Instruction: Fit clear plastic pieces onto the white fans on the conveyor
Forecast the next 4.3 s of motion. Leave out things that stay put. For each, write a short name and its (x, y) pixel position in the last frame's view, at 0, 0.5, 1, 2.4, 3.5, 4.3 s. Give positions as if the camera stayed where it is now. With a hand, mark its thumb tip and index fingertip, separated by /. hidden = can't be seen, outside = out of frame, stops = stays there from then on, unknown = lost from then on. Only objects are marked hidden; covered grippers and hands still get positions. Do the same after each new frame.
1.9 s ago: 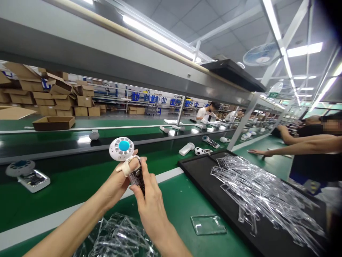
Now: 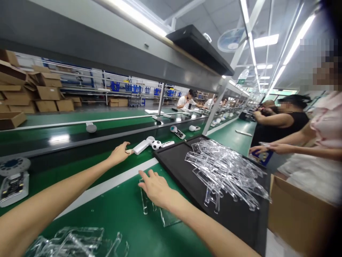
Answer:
white handheld fan with blue center: (143, 145) (142, 139) (111, 145) (77, 159) hidden hidden
soccer-ball patterned handheld fan: (161, 145) (161, 145) (161, 145) (161, 145) (102, 160) (72, 161)
clear plastic cover: (146, 199) (137, 185) (119, 147) (94, 175) hidden hidden
clear plastic cover: (170, 216) (170, 216) (170, 216) (170, 216) (148, 178) (98, 177)
left hand: (133, 150)/(130, 144) (146, 141)/(142, 138) (109, 129)/(117, 132) (99, 152)/(101, 152) (104, 145)/(101, 140) (98, 156)/(102, 151)
right hand: (142, 185)/(140, 173) (147, 196)/(137, 186) (128, 157)/(131, 144) (122, 159)/(113, 171) (149, 185)/(147, 169) (106, 184)/(103, 160)

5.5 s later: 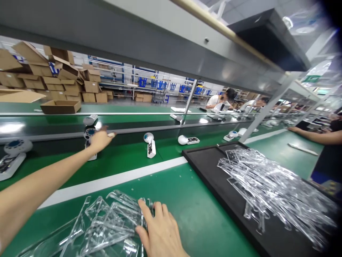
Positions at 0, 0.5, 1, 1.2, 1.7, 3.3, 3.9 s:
white handheld fan with blue center: (150, 145) (146, 147) (146, 147) (144, 147) (133, 149) (85, 145) (85, 145)
white handheld fan with blue center: (188, 140) (188, 140) (188, 140) (188, 140) (188, 140) (188, 140) (140, 146)
clear plastic cover: (146, 218) (158, 201) (168, 187) (159, 175) (142, 159) (87, 150) (87, 150)
clear plastic cover: hidden hidden hidden hidden hidden (117, 193) (151, 161)
left hand: (120, 135)/(110, 132) (153, 141)/(146, 136) (142, 135)/(141, 138) (141, 133)/(141, 136) (144, 130)/(139, 132) unknown

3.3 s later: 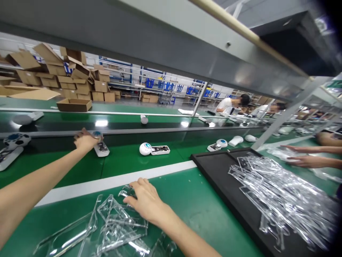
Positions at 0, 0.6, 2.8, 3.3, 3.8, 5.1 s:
white handheld fan with blue center: (154, 149) (152, 148) (93, 143) stops
white handheld fan with blue center: (217, 146) (217, 146) (217, 146) (192, 151) (193, 148) hidden
clear plastic cover: (128, 193) (162, 164) hidden hidden hidden hidden
clear plastic cover: hidden hidden (139, 203) (153, 195) (165, 188) (166, 171)
right hand: (127, 200)/(130, 188) (162, 169)/(163, 155) (144, 214)/(145, 197) unknown

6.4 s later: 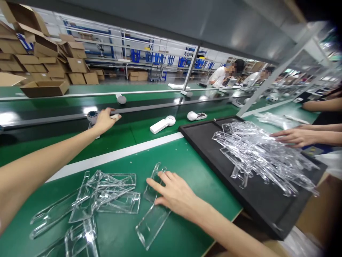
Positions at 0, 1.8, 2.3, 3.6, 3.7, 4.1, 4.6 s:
white handheld fan with blue center: (162, 124) (152, 114) (146, 138) (74, 126) stops
white handheld fan with blue center: (197, 116) (197, 116) (197, 116) (157, 119) (153, 120) (148, 135) (143, 122)
clear plastic cover: (154, 182) (156, 130) (163, 139) (74, 132) stops
clear plastic cover: (152, 225) (152, 225) (152, 225) hidden hidden (151, 145) (145, 135)
right hand: (154, 204)/(148, 181) (156, 139)/(162, 120) (178, 122)/(167, 135) unknown

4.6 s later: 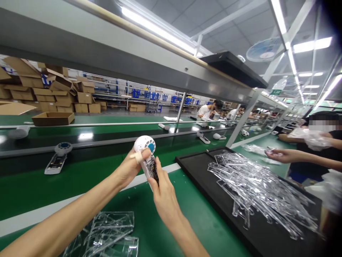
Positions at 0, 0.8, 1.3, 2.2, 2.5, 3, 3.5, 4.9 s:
white handheld fan with blue center: (148, 158) (133, 154) (67, 177) stops
clear plastic cover: (151, 169) (140, 164) (65, 183) stops
bunch of clear plastic covers: hidden (96, 229) (96, 229) (96, 229) (96, 229) (96, 229) (96, 229) (115, 208)
left hand: (153, 154)/(152, 150) (143, 154)/(141, 151) (85, 191)/(82, 187) outside outside outside outside (85, 205)/(103, 193)
right hand: (152, 179)/(155, 160) (151, 160)/(145, 166) outside outside/(135, 235) outside/(125, 235) (144, 246)/(131, 237) outside (133, 188)/(138, 193)

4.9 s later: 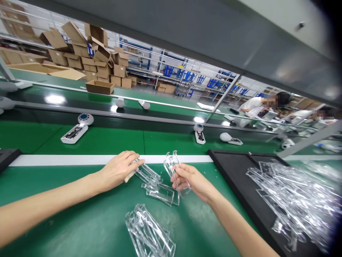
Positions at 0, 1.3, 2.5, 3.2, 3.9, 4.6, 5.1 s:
white handheld fan with blue center: (199, 133) (199, 133) (199, 133) (199, 133) (173, 128) (192, 136) (197, 136)
bunch of clear plastic covers: (149, 232) (149, 232) (149, 232) (213, 197) (225, 187) stops
bunch of clear plastic covers: (160, 180) (152, 186) (180, 180) (220, 184) (233, 193) stops
clear plastic cover: hidden hidden hidden hidden (238, 175) (177, 152) (163, 151)
left hand: (129, 166)/(143, 162) (142, 184)/(150, 172) (186, 200)/(184, 163) (201, 194)/(213, 197) (167, 126)/(163, 118) (173, 120)/(167, 121) (173, 124)/(164, 122)
right hand: (172, 168)/(174, 172) (160, 198)/(157, 177) (176, 173)/(174, 175) (226, 188)/(225, 178) (239, 177)/(237, 168) (177, 158)/(180, 143) (162, 161)/(171, 142)

